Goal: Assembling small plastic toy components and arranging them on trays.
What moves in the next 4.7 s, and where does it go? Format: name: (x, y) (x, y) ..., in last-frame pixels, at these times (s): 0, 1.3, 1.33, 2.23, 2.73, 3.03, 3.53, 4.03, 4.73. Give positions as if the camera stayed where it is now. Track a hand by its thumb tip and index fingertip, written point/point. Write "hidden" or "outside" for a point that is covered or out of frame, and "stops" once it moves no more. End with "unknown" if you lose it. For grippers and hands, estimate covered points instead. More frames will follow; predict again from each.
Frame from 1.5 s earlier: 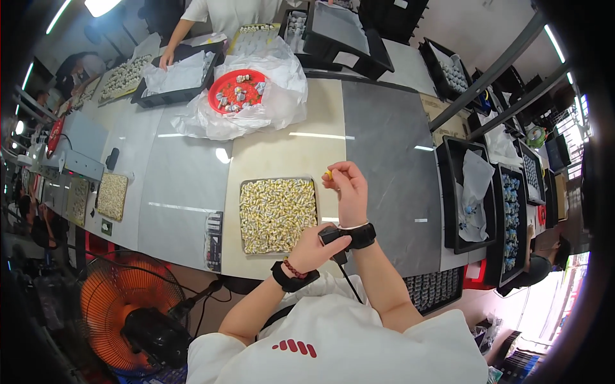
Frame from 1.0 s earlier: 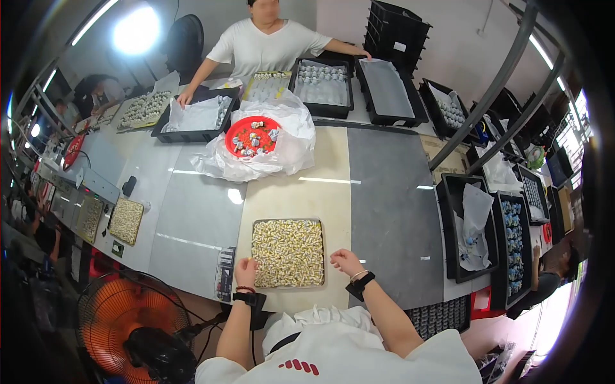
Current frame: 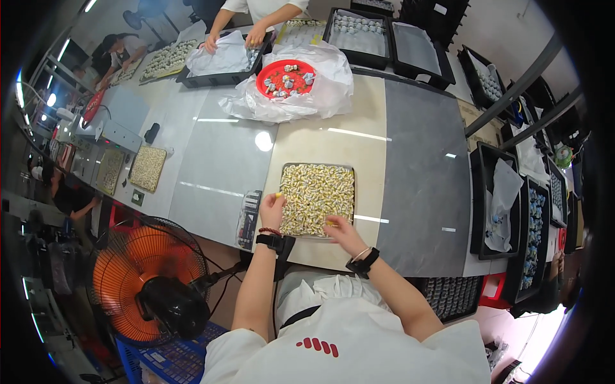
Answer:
metal tray of yellow-and-white toy parts: (317, 199) (310, 258) (305, 265) outside (159, 371) (124, 344) (102, 270) (151, 231) (181, 213)
left hand: (282, 195)/(283, 196) (282, 276)/(289, 277) (281, 283)/(289, 284) outside (185, 378)/(192, 382) (148, 357)/(154, 362) (112, 279)/(115, 284) (148, 230)/(152, 232) (176, 215)/(177, 216)
right hand: (325, 226)/(327, 218) (359, 229)/(356, 233) (356, 233)/(353, 236) (250, 344)/(253, 341) (176, 335)/(181, 334) (147, 317)/(152, 317) (145, 266)/(148, 266) (200, 251)/(203, 252) (220, 261)/(224, 260)

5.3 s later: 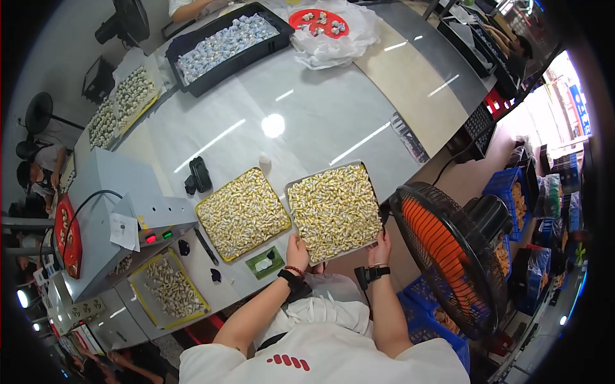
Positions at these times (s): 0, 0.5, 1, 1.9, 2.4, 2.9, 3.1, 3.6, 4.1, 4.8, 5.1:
metal tray of yellow-and-white toy parts: (334, 212) (322, 186) (318, 182) (325, 194) stops
left hand: (300, 239)/(299, 234) (297, 220)/(294, 215) (303, 218)/(291, 213) (314, 232)/(302, 226) (310, 232)/(308, 230) (278, 259)/(279, 252) (254, 299)/(252, 295) (290, 338)/(288, 337) (300, 328)/(291, 329) (296, 319)/(286, 327) (300, 314)/(290, 321)
right hand: (380, 230)/(379, 224) (374, 192)/(372, 185) (369, 187)/(366, 184) (378, 199)/(374, 195) (376, 209)/(380, 202) (358, 224)/(360, 222) (344, 237)/(346, 242) (334, 225)/(335, 228) (364, 192)/(358, 198) (371, 192)/(363, 197) (374, 195)/(365, 201)

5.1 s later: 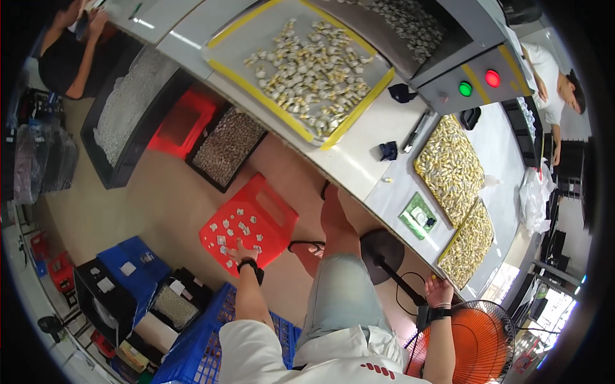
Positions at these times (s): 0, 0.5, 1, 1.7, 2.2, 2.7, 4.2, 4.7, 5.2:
left hand: (258, 249)/(239, 239) (288, 266)/(277, 256) (249, 204)/(250, 203) (265, 190)/(267, 185) (341, 190)/(347, 188) (349, 173)/(360, 158) (348, 120)/(362, 119) (407, 57)/(413, 46) (328, 155)/(320, 156)
right hand: (445, 280)/(438, 275) (441, 285)/(433, 282) (436, 287)/(436, 278) (409, 279)/(415, 280) (417, 272)/(424, 270) (405, 264)/(414, 256) (357, 259)/(355, 255) (349, 266)/(347, 260) (366, 212)/(376, 192)

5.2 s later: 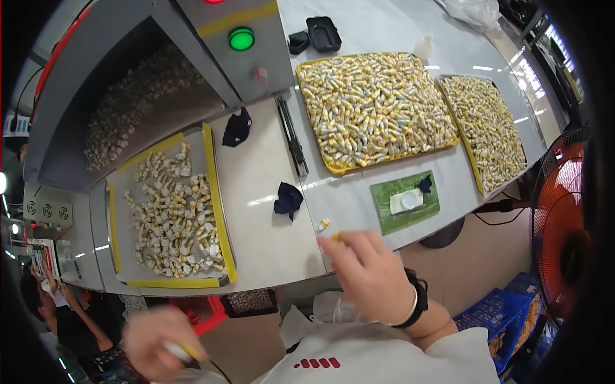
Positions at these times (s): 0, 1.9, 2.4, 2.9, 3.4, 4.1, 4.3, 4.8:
white-and-gold toy figure torso: (177, 351) (343, 280) (369, 284) (375, 290) (378, 297) (374, 299) (378, 293) (363, 300)
small yellow-and-white toy arm: (324, 225) (411, 203) (380, 268) (374, 270) (374, 278) (379, 284) (378, 282) (353, 291)
left hand: (172, 345)/(192, 329) (322, 281)/(355, 275) (356, 271)/(373, 288) (367, 276)/(373, 293) (371, 286)/(374, 295) (366, 292)/(379, 289) (366, 297)/(375, 297) (357, 314)/(369, 291)
right hand: (343, 274)/(325, 251) (433, 216)/(423, 204) (398, 281)/(398, 274) (398, 282)/(388, 274) (396, 289)/(387, 284) (394, 294)/(388, 290) (393, 293)/(387, 289) (400, 293)/(390, 292)

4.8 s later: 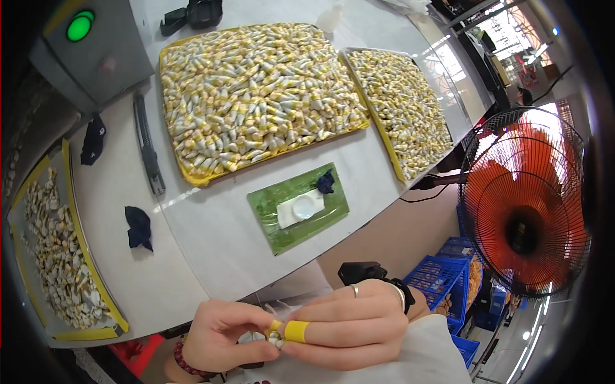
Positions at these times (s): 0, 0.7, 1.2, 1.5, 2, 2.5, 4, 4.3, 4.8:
white-and-gold toy figure torso: (275, 339) (222, 346) (229, 341) (221, 339) (230, 332) (242, 335) (270, 349) (260, 338) (259, 333)
small yellow-and-white toy arm: (262, 346) (220, 354) (235, 352) (228, 351) (235, 345) (248, 346) (282, 361) (256, 349) (242, 321)
small yellow-and-white toy arm: hidden hidden (334, 218) (316, 209) (324, 232) (257, 336) (278, 345) (274, 351) (250, 331)
left hand: (273, 356)/(279, 327) (226, 355)/(238, 333) (231, 362)/(237, 327) (220, 362)/(229, 323) (221, 355)/(233, 310) (235, 356)/(246, 315) (277, 357)/(262, 340) (251, 347)/(269, 316) (258, 327)/(254, 316)
right hand: (319, 332)/(303, 336) (405, 153)/(404, 147) (354, 216)/(352, 206) (345, 223)/(330, 207) (334, 241)/(332, 235) (272, 338)/(270, 337) (290, 355)/(289, 352) (263, 337)/(258, 319) (268, 332)/(244, 332)

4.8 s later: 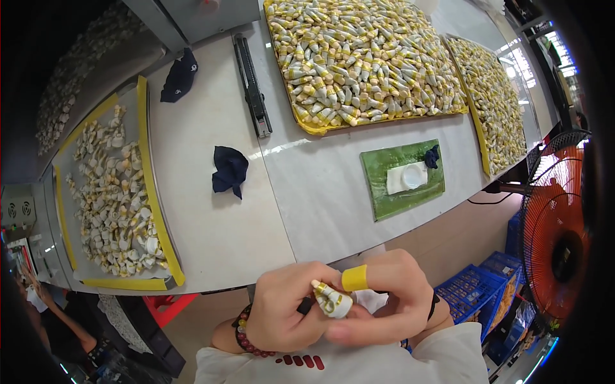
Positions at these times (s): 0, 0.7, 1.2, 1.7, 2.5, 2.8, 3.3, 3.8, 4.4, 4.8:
white-and-gold toy figure torso: (335, 304) (343, 311) (341, 326) (344, 327) (344, 328) (346, 329) (352, 329) (351, 326) (354, 325) (355, 322)
small yellow-and-white toy arm: (320, 290) (324, 314) (325, 339) (327, 343) (325, 342) (327, 343) hidden hidden hidden hidden
small yellow-and-white toy arm: (326, 301) (342, 318) (346, 338) (350, 338) (347, 338) (349, 338) (352, 339) (354, 337) (356, 335) (357, 332)
left hand: (335, 298)/(335, 286) (350, 320)/(328, 293) (350, 336)/(334, 321) (350, 336)/(341, 324) (351, 335)/(338, 323) (351, 335)/(338, 323) (352, 339)/(343, 326) (353, 336)/(345, 323) (360, 336)/(350, 322) (359, 330)/(349, 319)
right hand: (347, 304)/(333, 302) (349, 318)/(341, 295) (349, 330)/(349, 317) (349, 335)/(356, 326) (345, 333)/(359, 324) (348, 329)/(358, 322) (347, 333)/(359, 321) (354, 324)/(360, 322) (355, 325)/(365, 319) (354, 324)/(368, 315)

